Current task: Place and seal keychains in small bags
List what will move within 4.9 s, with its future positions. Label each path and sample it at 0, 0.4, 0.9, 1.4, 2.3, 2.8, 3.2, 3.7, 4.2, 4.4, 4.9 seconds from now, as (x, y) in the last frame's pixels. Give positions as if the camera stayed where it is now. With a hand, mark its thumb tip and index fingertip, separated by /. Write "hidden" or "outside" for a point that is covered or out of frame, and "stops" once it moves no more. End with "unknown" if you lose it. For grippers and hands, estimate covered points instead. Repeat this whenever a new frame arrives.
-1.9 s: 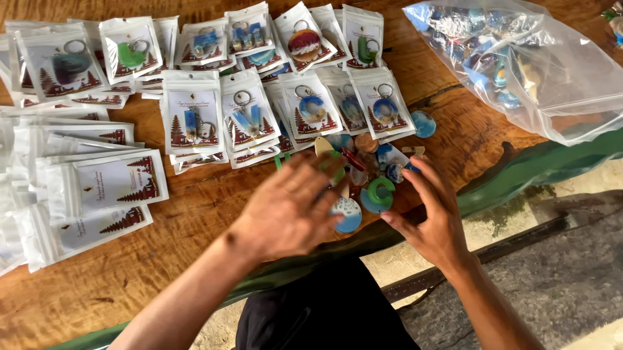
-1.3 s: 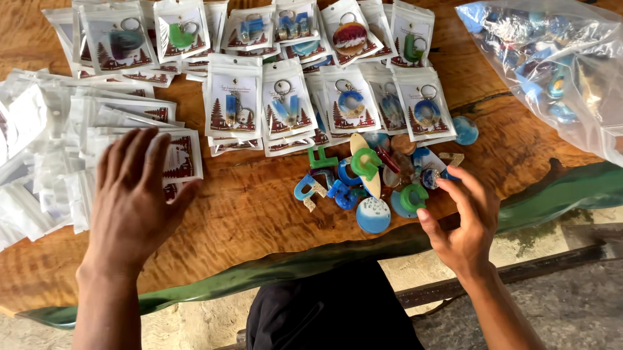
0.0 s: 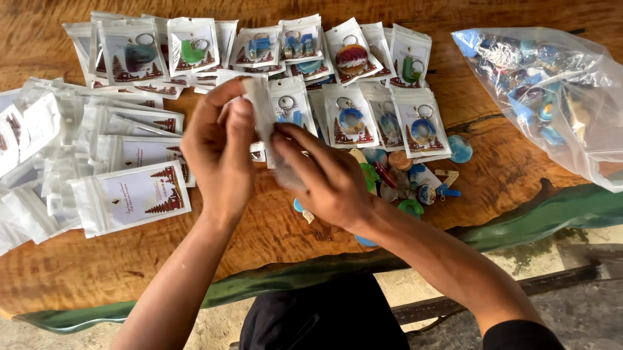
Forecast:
white printed zip bag: (267, 126) (284, 141) (289, 170) (292, 175) (290, 170) (300, 182) (281, 184) (279, 183) (276, 187) (277, 187) (279, 183)
pile of empty white zip bags: (63, 146) (63, 146) (63, 146) (63, 146) (63, 146) (63, 146) (69, 147) (74, 148) (81, 163) (79, 167) (85, 165)
left hand: (243, 106)/(253, 92) (308, 185)/(308, 166) (317, 197)/(288, 130) (326, 200)/(293, 134) (322, 212)/(292, 135) (326, 227)/(305, 141) unknown
right hand: (280, 160)/(281, 140) (305, 144)/(319, 168) (310, 175)/(314, 182) (301, 178)/(319, 182) (305, 172)/(320, 177) (303, 183)/(300, 172) (302, 178)/(305, 177) (299, 178)/(296, 173) (297, 182)/(295, 174) (297, 181)/(296, 177) (302, 178)/(306, 180)

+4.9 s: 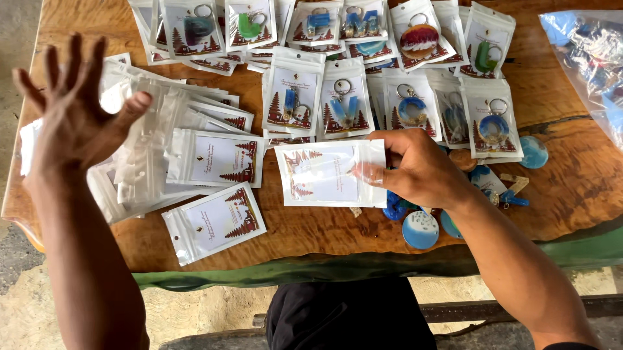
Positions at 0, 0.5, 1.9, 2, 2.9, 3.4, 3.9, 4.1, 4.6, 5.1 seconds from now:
white printed zip bag: (330, 173) (352, 172) (343, 170) (343, 170) (337, 173) (343, 182) (355, 194) (346, 180) (360, 174) (364, 174)
round light blue resin charm: (532, 153) (532, 153) (545, 151) (559, 149) (359, 174) (360, 183) (356, 201) (351, 177) (358, 170) (360, 169)
left hand: (142, 95)/(97, 33) (383, 217)/(362, 131) (368, 209)/(348, 133) (367, 209)/(347, 131) (372, 211)/(354, 132) (383, 215)/(364, 144) (390, 235)/(379, 157) (351, 183)/(335, 122) (334, 160)/(335, 179) (330, 159)/(335, 173)
right hand: (356, 171)/(359, 173) (360, 171)/(371, 171) (538, 171)/(568, 147) (553, 164)/(586, 146) (373, 174)/(372, 152) (370, 172)/(381, 152) (367, 194)/(363, 183) (376, 189)/(373, 182) (379, 179)/(376, 174) (381, 168)/(380, 187)

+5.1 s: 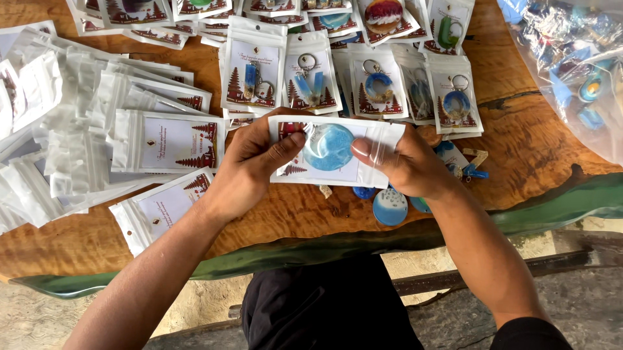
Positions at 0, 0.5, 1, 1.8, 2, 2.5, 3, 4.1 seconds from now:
white printed zip bag: (333, 152) (336, 161) (323, 136) (333, 193) (332, 190) (323, 186) (320, 156) (497, 74)
round light blue resin charm: (329, 147) (318, 161) (311, 143) (328, 208) (326, 206) (320, 203) (323, 177) (495, 87)
left hand: (296, 136)/(303, 152) (312, 136)/(324, 151) (283, 119)/(299, 133) (327, 161)/(318, 173) (321, 159)/(314, 169) (308, 143)/(302, 159) (291, 122)/(297, 134) (256, 104)/(248, 73)
right hand: (350, 145)/(350, 164) (340, 159)/(353, 176) (372, 129)/(364, 143) (337, 163)/(345, 171) (340, 160)/(345, 168) (353, 158)/(354, 164) (342, 161)/(343, 155) (511, 83)/(525, 63)

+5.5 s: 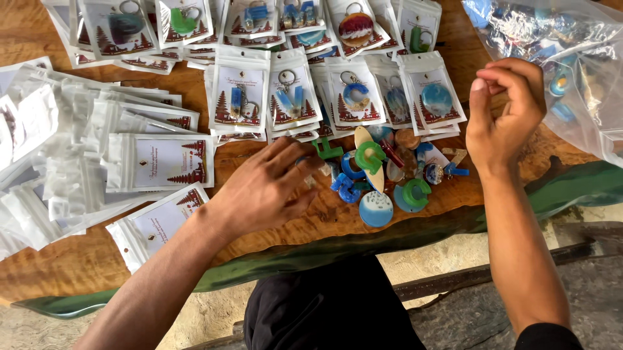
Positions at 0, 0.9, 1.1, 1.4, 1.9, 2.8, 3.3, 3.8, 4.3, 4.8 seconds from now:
white printed zip bag: (158, 226) (158, 226) (158, 226) (167, 224) (231, 169) (303, 95) (269, 88) (267, 85) (246, 89) (216, 77)
blue and sand letter R charm: (307, 175) (224, 199) (218, 197) (210, 196) (313, 130) (374, 82) (356, 115) (334, 154) (331, 150) (325, 117)
left hand: (318, 191)/(321, 163) (186, 136)/(172, 83) (191, 132)/(180, 84) (194, 130)/(186, 86) (245, 143)/(276, 124) (273, 146)/(271, 149) (279, 144)/(271, 151) (260, 149)/(293, 118) (274, 157)/(293, 114) (253, 136)/(262, 96)
right hand: (477, 79)/(475, 77) (205, 219)/(203, 189) (192, 226)/(207, 186) (194, 212)/(212, 189) (287, 156)/(279, 144) (330, 86)/(348, 63) (283, 145)/(293, 129) (305, 135)/(303, 136) (299, 130)/(309, 131) (326, 130)/(317, 100)

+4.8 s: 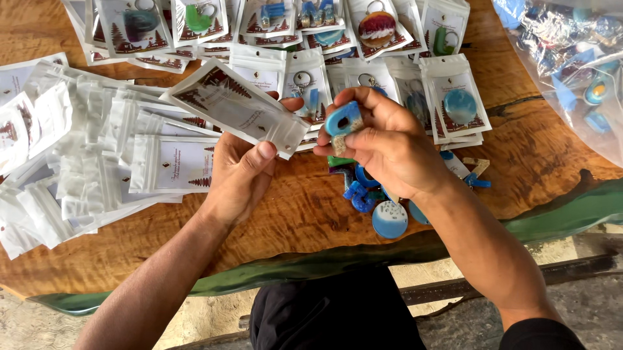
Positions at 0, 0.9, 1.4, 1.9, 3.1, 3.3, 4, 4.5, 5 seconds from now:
white printed zip bag: (237, 107) (234, 110) (236, 124) (221, 115) (241, 124) (238, 114) (247, 129) (273, 153) (312, 143)
blue and sand letter R charm: (344, 124) (322, 146) (317, 126) (320, 132) (305, 143) (301, 142) (300, 139) (294, 157) (327, 144)
left hand: (269, 146)/(279, 101) (270, 152)/(275, 98) (293, 158)/(269, 93) (285, 143)/(276, 91) (296, 167)/(282, 97) (289, 169)/(275, 93) (292, 167)/(296, 104) (285, 168)/(299, 107) (250, 127)/(270, 141)
right hand: (344, 139)/(336, 107) (329, 149)/(325, 134) (335, 119)/(325, 129) (342, 119)/(329, 121) (327, 155)/(326, 117) (329, 153)/(324, 123) (327, 149)/(325, 129) (317, 155)/(313, 117) (352, 146)/(346, 118)

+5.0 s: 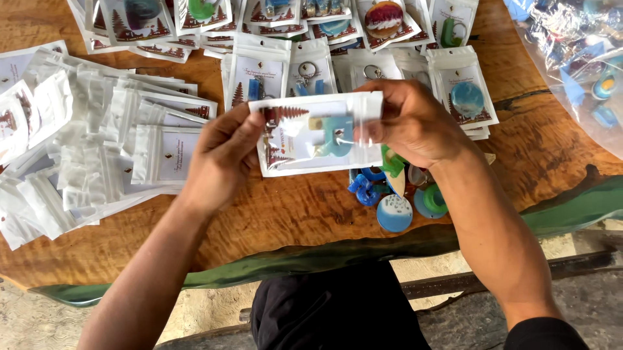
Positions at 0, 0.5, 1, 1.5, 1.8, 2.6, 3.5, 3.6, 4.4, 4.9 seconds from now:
white printed zip bag: (316, 133) (319, 142) (318, 141) (311, 146) (315, 194) (312, 171) (421, 89) (419, 89) (421, 93) (426, 88)
blue and sand letter R charm: (331, 135) (311, 146) (304, 144) (305, 161) (312, 212) (312, 191) (428, 102) (427, 102) (424, 105) (431, 101)
left hand: (253, 117)/(273, 131) (274, 127)/(287, 143) (307, 132)/(305, 126) (307, 153)/(301, 150) (314, 176)/(307, 179) (290, 136)/(278, 167) (282, 127)/(285, 135) (281, 127)/(284, 134) (294, 141)/(295, 141) (200, 150)/(160, 105)
right hand: (356, 137)/(350, 108) (336, 147)/(335, 124) (328, 143)/(331, 127) (332, 129)/(331, 130) (322, 178)/(337, 184) (327, 154)/(338, 163) (431, 89)/(450, 76) (426, 92)/(448, 78) (402, 83)/(423, 83) (341, 164)/(351, 148)

